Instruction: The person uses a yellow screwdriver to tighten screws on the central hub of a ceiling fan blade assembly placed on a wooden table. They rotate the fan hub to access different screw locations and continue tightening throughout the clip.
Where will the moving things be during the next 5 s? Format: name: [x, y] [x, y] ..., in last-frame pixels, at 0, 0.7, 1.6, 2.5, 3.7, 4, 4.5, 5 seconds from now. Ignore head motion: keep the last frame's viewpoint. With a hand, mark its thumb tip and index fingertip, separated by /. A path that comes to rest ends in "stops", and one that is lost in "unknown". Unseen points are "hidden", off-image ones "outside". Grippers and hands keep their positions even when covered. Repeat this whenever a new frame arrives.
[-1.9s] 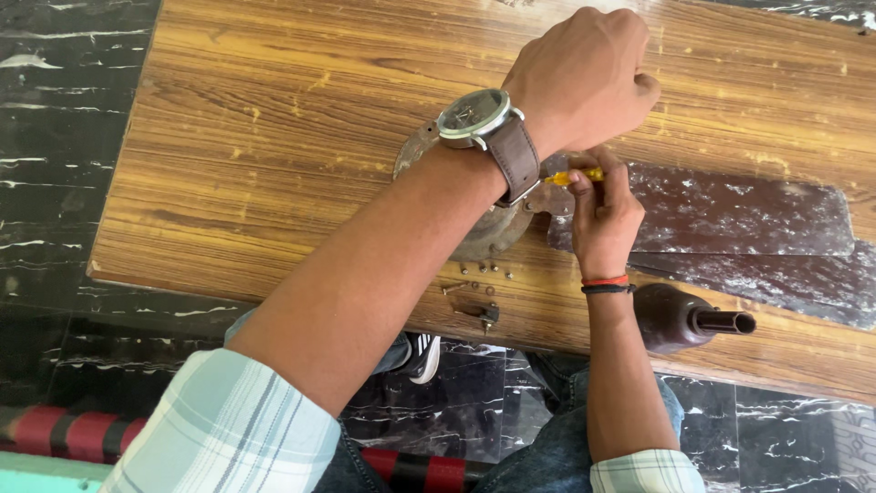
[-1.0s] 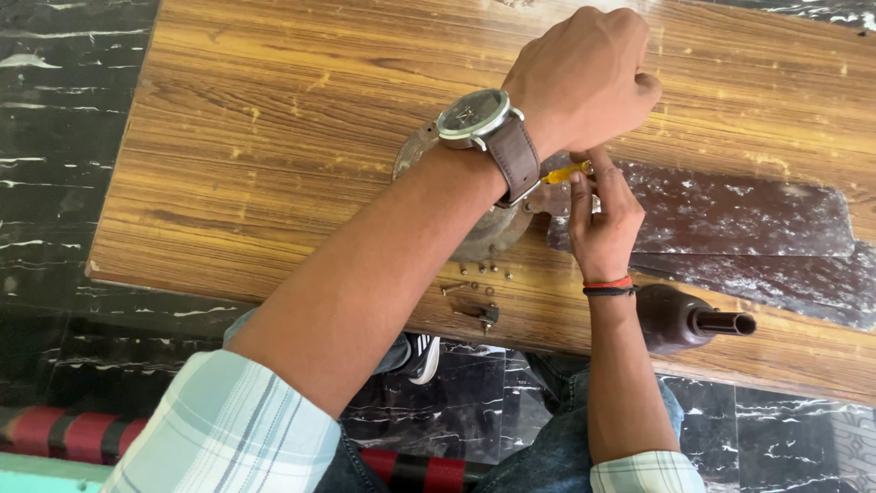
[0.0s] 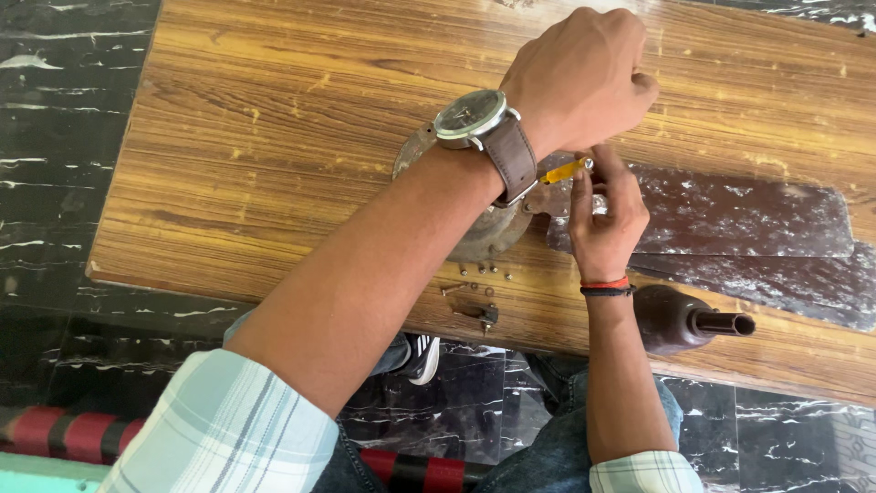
left hand: [636, 74]/[602, 80] [629, 78]/[596, 89] [628, 81]/[598, 87] [617, 86]/[592, 97] [618, 85]/[595, 95] stops
right hand: [580, 172]/[597, 143] [575, 174]/[587, 153] [567, 176]/[583, 159] [569, 175]/[580, 151] [581, 171]/[590, 139] [570, 171]/[585, 148] [560, 173]/[575, 158] [574, 170]/[584, 138]

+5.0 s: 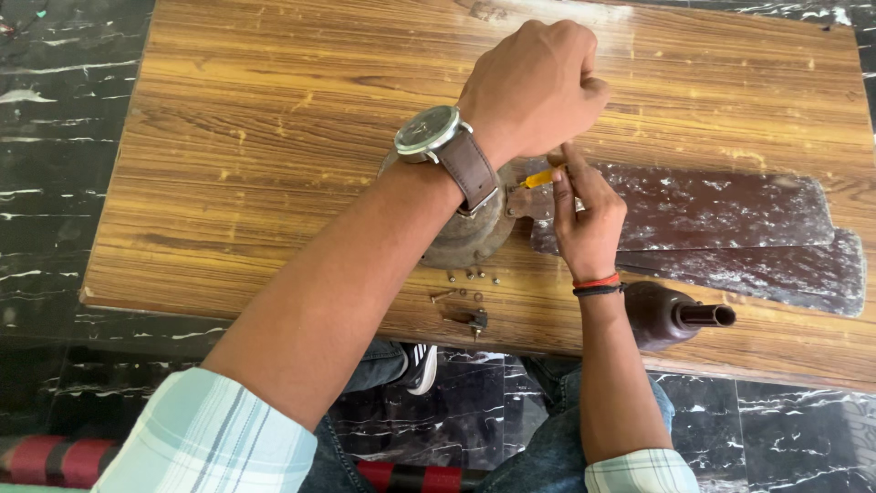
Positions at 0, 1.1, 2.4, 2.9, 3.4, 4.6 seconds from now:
right hand: [557, 170]/[565, 139] [554, 172]/[573, 128] [553, 175]/[558, 154] [535, 184]/[577, 197] [546, 173]/[555, 145] [541, 176]/[556, 154]

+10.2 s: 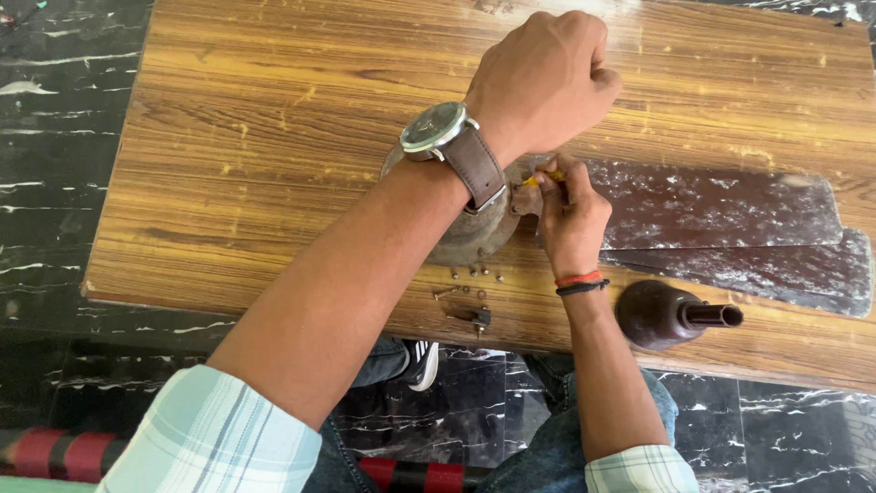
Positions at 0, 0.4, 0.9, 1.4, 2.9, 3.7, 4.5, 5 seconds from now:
yellow screwdriver: [537, 179] [538, 179] [539, 179] [549, 189] [532, 235] [536, 195] [546, 199] [524, 220]
brown fan blade: [693, 207] [693, 207] [693, 207] [693, 207] [627, 75] [410, 45] [307, 72] [359, 63]
left hand: [602, 71]/[576, 83] [604, 71]/[578, 78] [603, 70]/[578, 77] [599, 70]/[577, 77] [555, 36]/[530, 42] [556, 66]/[533, 67] [539, 55]/[522, 53] [543, 58]/[526, 53]
right hand: [543, 172]/[553, 159] [539, 173]/[556, 160] [540, 172]/[557, 162] [558, 173]/[573, 164] [547, 242]/[554, 233] [549, 206]/[558, 199] [544, 210]/[542, 219] [515, 230]/[530, 255]

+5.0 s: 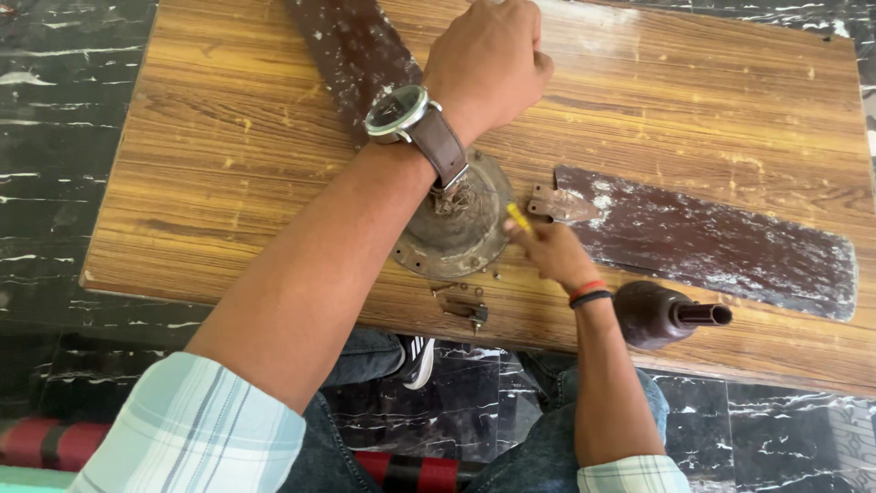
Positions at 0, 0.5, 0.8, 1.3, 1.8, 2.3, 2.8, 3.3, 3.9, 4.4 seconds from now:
yellow screwdriver: [517, 216] [563, 201] [552, 203] [547, 209] [530, 217] [533, 210] [471, 257] [474, 239] [556, 215] [540, 233]
round metal fan hub: [449, 211] [450, 211] [449, 211] [443, 209] [443, 207] [441, 207] [436, 206] [439, 193] stops
brown fan blade: [353, 55] [391, 57] [392, 55] [391, 58] [393, 55] [388, 56] [382, 56] [359, 55] [371, 54] [375, 58]
brown fan blade: [699, 241] [699, 241] [696, 236] [680, 234] [667, 232] [664, 232] [662, 227] [662, 227] [668, 222] [667, 221]
left hand: [538, 54]/[521, 48] [554, 62]/[529, 52] [557, 65]/[531, 52] [553, 61]/[529, 65] [569, 62]/[541, 68] [564, 53]/[542, 48] [563, 40]/[542, 61] [550, 12]/[534, 43] outside/[544, 40] outside/[550, 48]
right hand: [508, 226]/[523, 252] [545, 216]/[576, 177] [539, 216]/[558, 180] [540, 225]/[549, 193] [516, 236]/[523, 203] [518, 216]/[544, 225] [446, 278]/[474, 278] [456, 260]/[482, 255] [543, 215]/[564, 225] [524, 246]/[558, 192]

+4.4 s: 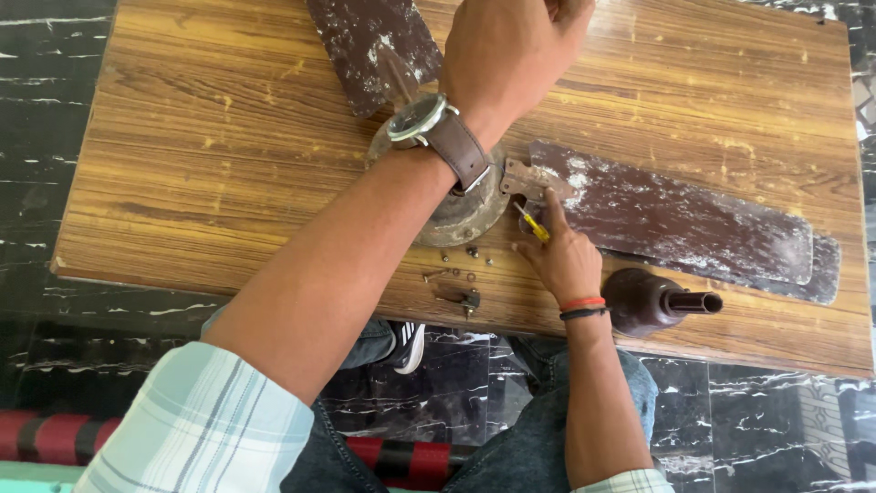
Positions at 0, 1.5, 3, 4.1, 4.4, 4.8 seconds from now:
yellow screwdriver: [535, 226] [533, 236] [534, 236] [506, 248] [499, 252] [499, 253]
left hand: outside/[554, 38] outside/[577, 39] [605, 4]/[571, 44] [611, 9]/[573, 58] [611, 8]/[574, 53] [612, 8]/[585, 33]
right hand: [519, 239]/[554, 185] [530, 254]/[546, 199] [534, 252]/[546, 197] [500, 263]/[509, 253] stops

